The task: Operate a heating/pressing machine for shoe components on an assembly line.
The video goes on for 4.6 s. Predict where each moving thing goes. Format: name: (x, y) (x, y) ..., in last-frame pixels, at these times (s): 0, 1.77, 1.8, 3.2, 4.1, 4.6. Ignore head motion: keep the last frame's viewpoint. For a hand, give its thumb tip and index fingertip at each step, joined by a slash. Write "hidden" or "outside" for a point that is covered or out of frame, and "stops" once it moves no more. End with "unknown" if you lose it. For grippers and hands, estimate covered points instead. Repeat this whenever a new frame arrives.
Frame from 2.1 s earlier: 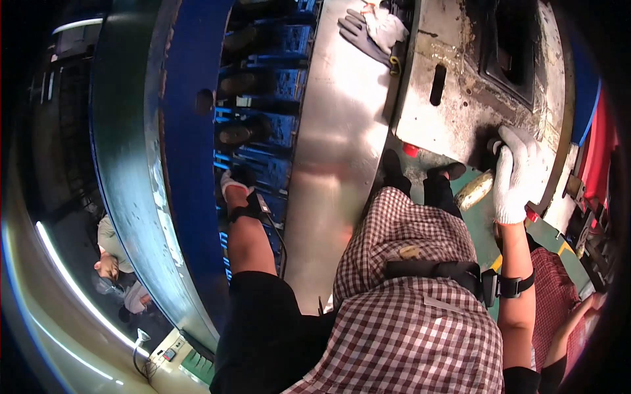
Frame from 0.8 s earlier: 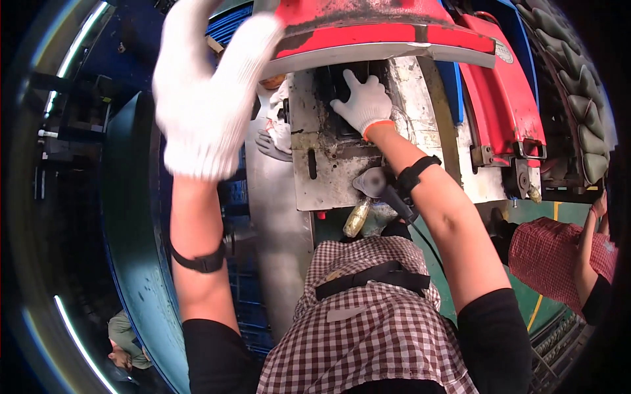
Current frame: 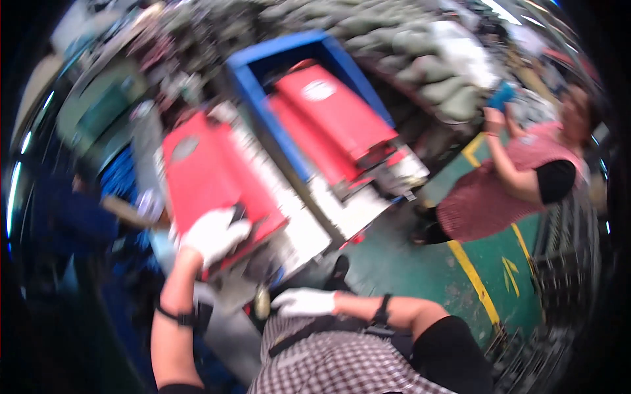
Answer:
red press lid with grey round label: (215, 182) (230, 170) stops
red press lid with white round label: (330, 118) (347, 114) (344, 112) (345, 122) stops
left hand: (248, 229)/(238, 233) (378, 166)/(375, 167) (379, 165)/(375, 167) (382, 167)/(370, 165) stops
right hand: (285, 314)/(276, 305) (390, 178)/(388, 178) stops

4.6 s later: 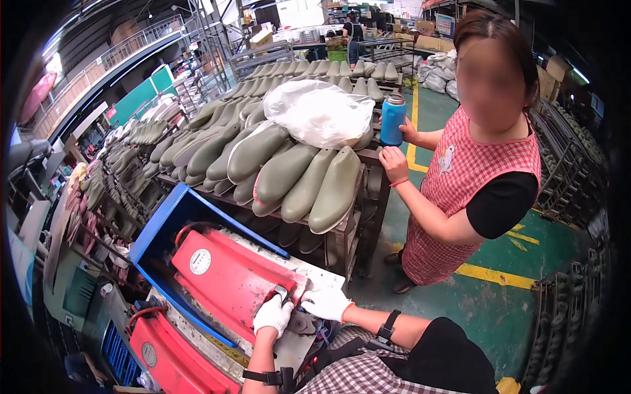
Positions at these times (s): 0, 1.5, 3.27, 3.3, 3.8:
red press lid with white round label: (237, 278) (235, 280) (212, 250) (205, 249) (189, 226)
black shoe with olive last: hidden hidden (234, 284) (230, 285) (243, 330)
left hand: (290, 303)/(284, 298) (288, 303)/(281, 299) (182, 251)/(167, 223) (173, 246)/(157, 216) (180, 379)/(168, 364)
right hand: (305, 306)/(307, 302) (303, 303)/(305, 300) (252, 309)/(245, 280) (247, 310)/(237, 279) (243, 315)/(235, 309)

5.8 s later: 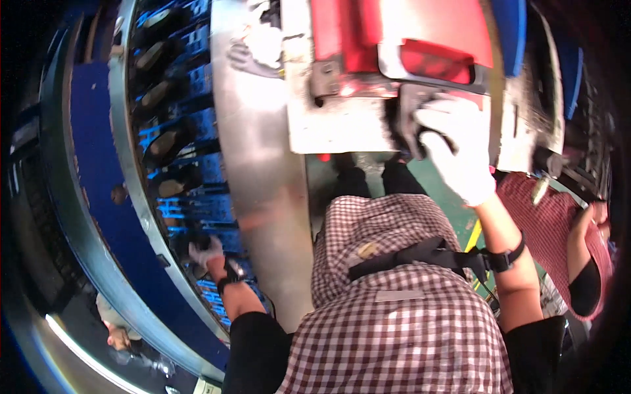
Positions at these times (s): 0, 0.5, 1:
black shoe with olive last: (192, 248) (205, 258) hidden
left hand: (188, 242)/(193, 235) (221, 220)/(223, 223) (233, 261)/(241, 223)
right hand: (430, 136)/(424, 118) (417, 129)/(409, 108) (411, 138)/(404, 123)

